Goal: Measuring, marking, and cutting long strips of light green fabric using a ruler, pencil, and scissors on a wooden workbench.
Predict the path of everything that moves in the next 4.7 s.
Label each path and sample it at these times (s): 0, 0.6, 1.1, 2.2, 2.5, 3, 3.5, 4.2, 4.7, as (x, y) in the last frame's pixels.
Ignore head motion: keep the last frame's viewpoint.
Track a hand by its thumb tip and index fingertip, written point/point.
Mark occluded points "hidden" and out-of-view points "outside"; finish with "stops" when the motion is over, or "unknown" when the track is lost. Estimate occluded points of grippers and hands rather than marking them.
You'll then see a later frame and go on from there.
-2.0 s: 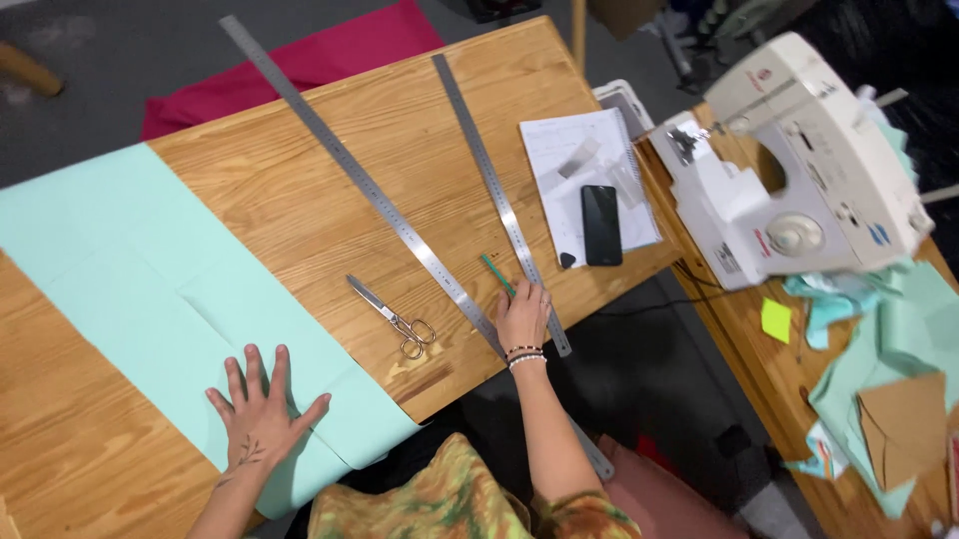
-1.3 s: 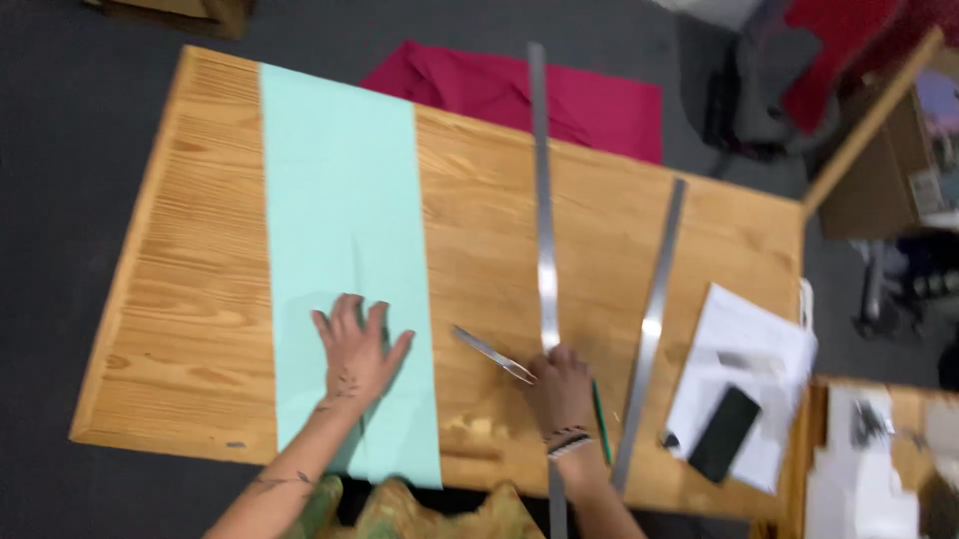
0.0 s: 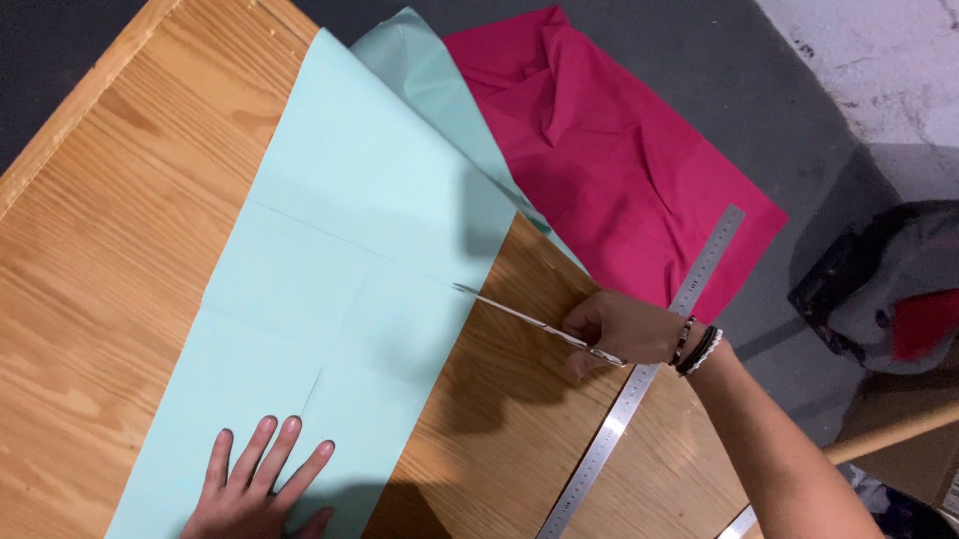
metal scissors: (547, 328) (537, 324) (538, 326) (517, 318) (519, 320) (503, 311) (482, 303) (473, 298) (459, 293)
right hand: (560, 377)/(601, 353) (554, 377)/(584, 361) (553, 375)/(593, 357) (535, 371)/(575, 352) (534, 364)/(561, 361) (520, 362)/(549, 357) (496, 352)/(534, 341) (485, 343)/(512, 343) (476, 340)/(513, 328)

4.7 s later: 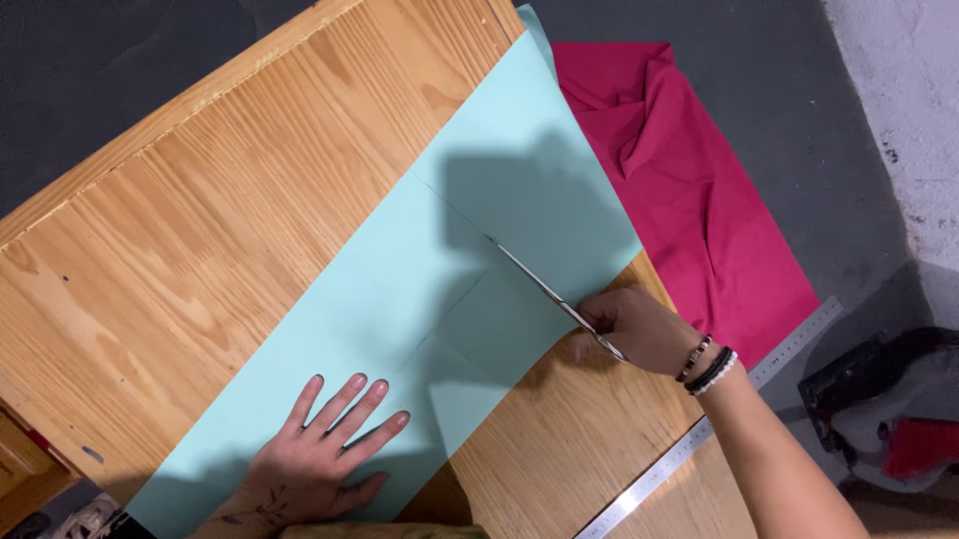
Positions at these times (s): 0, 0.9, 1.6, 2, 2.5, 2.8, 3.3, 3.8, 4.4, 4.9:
metal scissors: (560, 302) (546, 287) (516, 260) (510, 256) (494, 243) (482, 233) (480, 227) (620, 271) outside outside
light green fabric strips: (393, 371) (393, 369) (395, 370) (396, 368) (396, 367) (399, 365) (382, 373) (364, 388) (364, 388) (351, 408)
left hand: (384, 473)/(405, 417) (389, 475)/(404, 414) (390, 478)/(405, 413) (390, 479)/(406, 413) (391, 477)/(404, 412) (391, 476)/(405, 410) (389, 476)/(407, 413) (379, 482)/(399, 426) (355, 456)/(362, 408) (401, 311)/(367, 227)
right hand: (563, 351)/(601, 350) (555, 331)/(569, 345) (530, 316)/(568, 316) (522, 309)/(563, 312) (502, 295)/(546, 301) (486, 280)/(539, 286) (484, 278)/(539, 285) (567, 277)/(576, 322) outside (458, 381)/(521, 394)

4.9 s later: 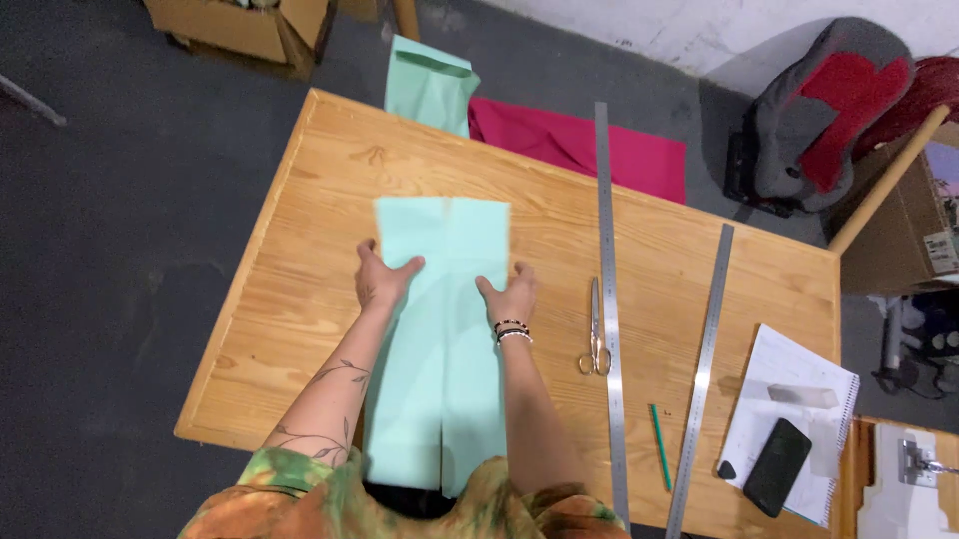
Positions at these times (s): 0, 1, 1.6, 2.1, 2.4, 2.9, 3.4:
light green fabric strips: (442, 337) (540, 316) outside outside outside outside outside
left hand: (424, 263)/(378, 247) (530, 255)/(543, 254) outside/(829, 522) outside outside outside outside
right hand: (480, 279)/(519, 269) (590, 248)/(589, 243) outside outside outside outside outside

